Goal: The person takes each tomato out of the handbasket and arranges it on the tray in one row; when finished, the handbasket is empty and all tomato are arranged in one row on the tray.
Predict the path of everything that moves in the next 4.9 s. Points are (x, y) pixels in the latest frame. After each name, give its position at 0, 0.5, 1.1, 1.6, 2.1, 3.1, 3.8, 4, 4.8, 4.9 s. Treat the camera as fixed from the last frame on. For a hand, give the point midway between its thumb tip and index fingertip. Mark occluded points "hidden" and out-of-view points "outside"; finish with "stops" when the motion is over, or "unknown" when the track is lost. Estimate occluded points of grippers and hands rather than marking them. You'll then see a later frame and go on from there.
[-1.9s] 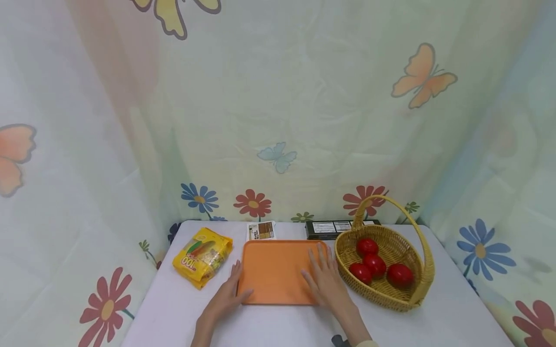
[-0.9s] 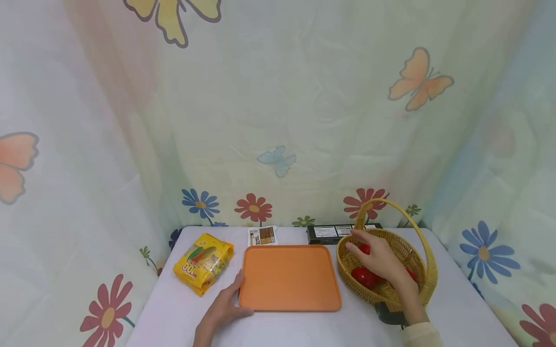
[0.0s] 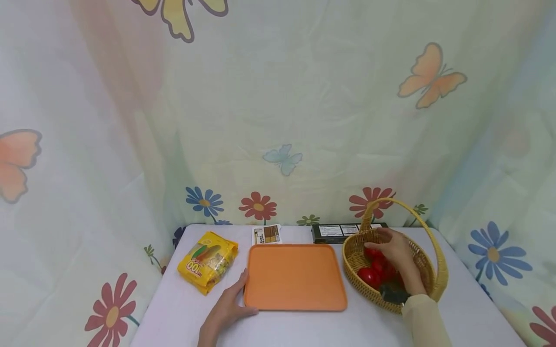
red tomato: (373, 252) (375, 249) (375, 249) (374, 249) (379, 243) (338, 254) (294, 269) (289, 272) (270, 276) (269, 275)
right hand: (385, 237) (386, 243) (387, 249) (386, 248) (388, 242) (343, 254) (301, 269) (296, 274) (277, 279) (275, 276)

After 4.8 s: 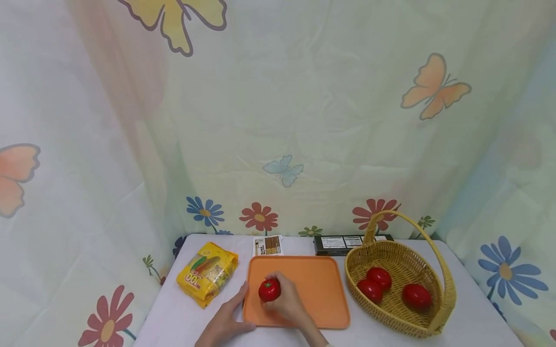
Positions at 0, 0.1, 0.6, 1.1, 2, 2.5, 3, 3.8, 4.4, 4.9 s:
red tomato: (269, 289) (268, 288) (263, 286) (260, 282) stops
right hand: (276, 292) (275, 289) (272, 288) (268, 281) (268, 280) (270, 274) (276, 259) (326, 256) (362, 251) (380, 257)

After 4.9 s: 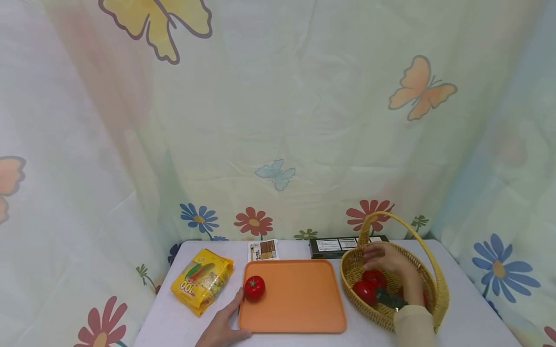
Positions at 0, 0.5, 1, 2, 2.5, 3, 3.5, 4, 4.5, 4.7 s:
red tomato: (374, 280) (374, 280) (374, 279) (376, 270) (372, 259) (361, 258) (343, 260) (325, 265) (307, 277) (301, 281)
right hand: (375, 258) (382, 267) (382, 275) (387, 265) (384, 252) (372, 253) (352, 256) (330, 264) (311, 275) (305, 278)

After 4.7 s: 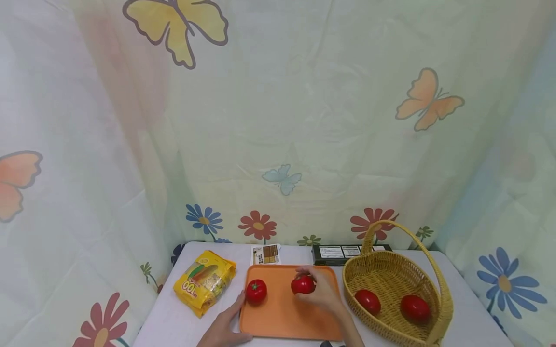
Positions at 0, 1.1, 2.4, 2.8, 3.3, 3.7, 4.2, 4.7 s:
red tomato: (303, 285) (284, 293) (279, 291) stops
right hand: (307, 283) (291, 293) (285, 293) (285, 293) (285, 290) (291, 285) (304, 282) (343, 275)

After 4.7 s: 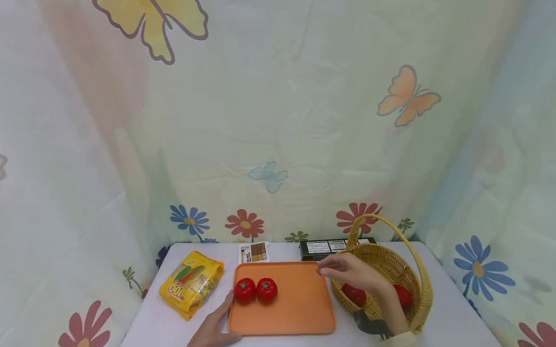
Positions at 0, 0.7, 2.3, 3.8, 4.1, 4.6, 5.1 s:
red tomato: (354, 294) (354, 292) hidden (356, 269) (356, 269) (356, 269) (358, 264)
right hand: (330, 270) (359, 274) unknown

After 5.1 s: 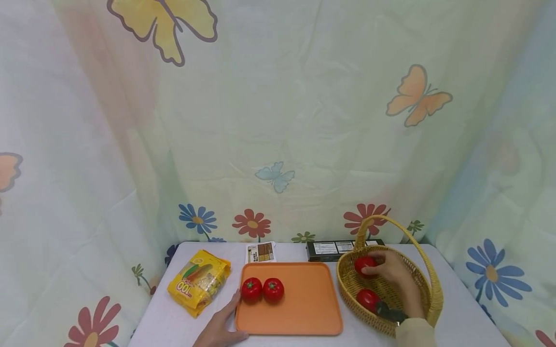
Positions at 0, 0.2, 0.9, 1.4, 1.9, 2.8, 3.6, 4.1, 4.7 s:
red tomato: (366, 266) (364, 266) (351, 267) (342, 271) (336, 269) (314, 278) (299, 289) (295, 291) (298, 294)
right hand: (378, 262) (374, 262) (363, 264) (352, 268) (345, 269) (321, 278) (305, 292) stops

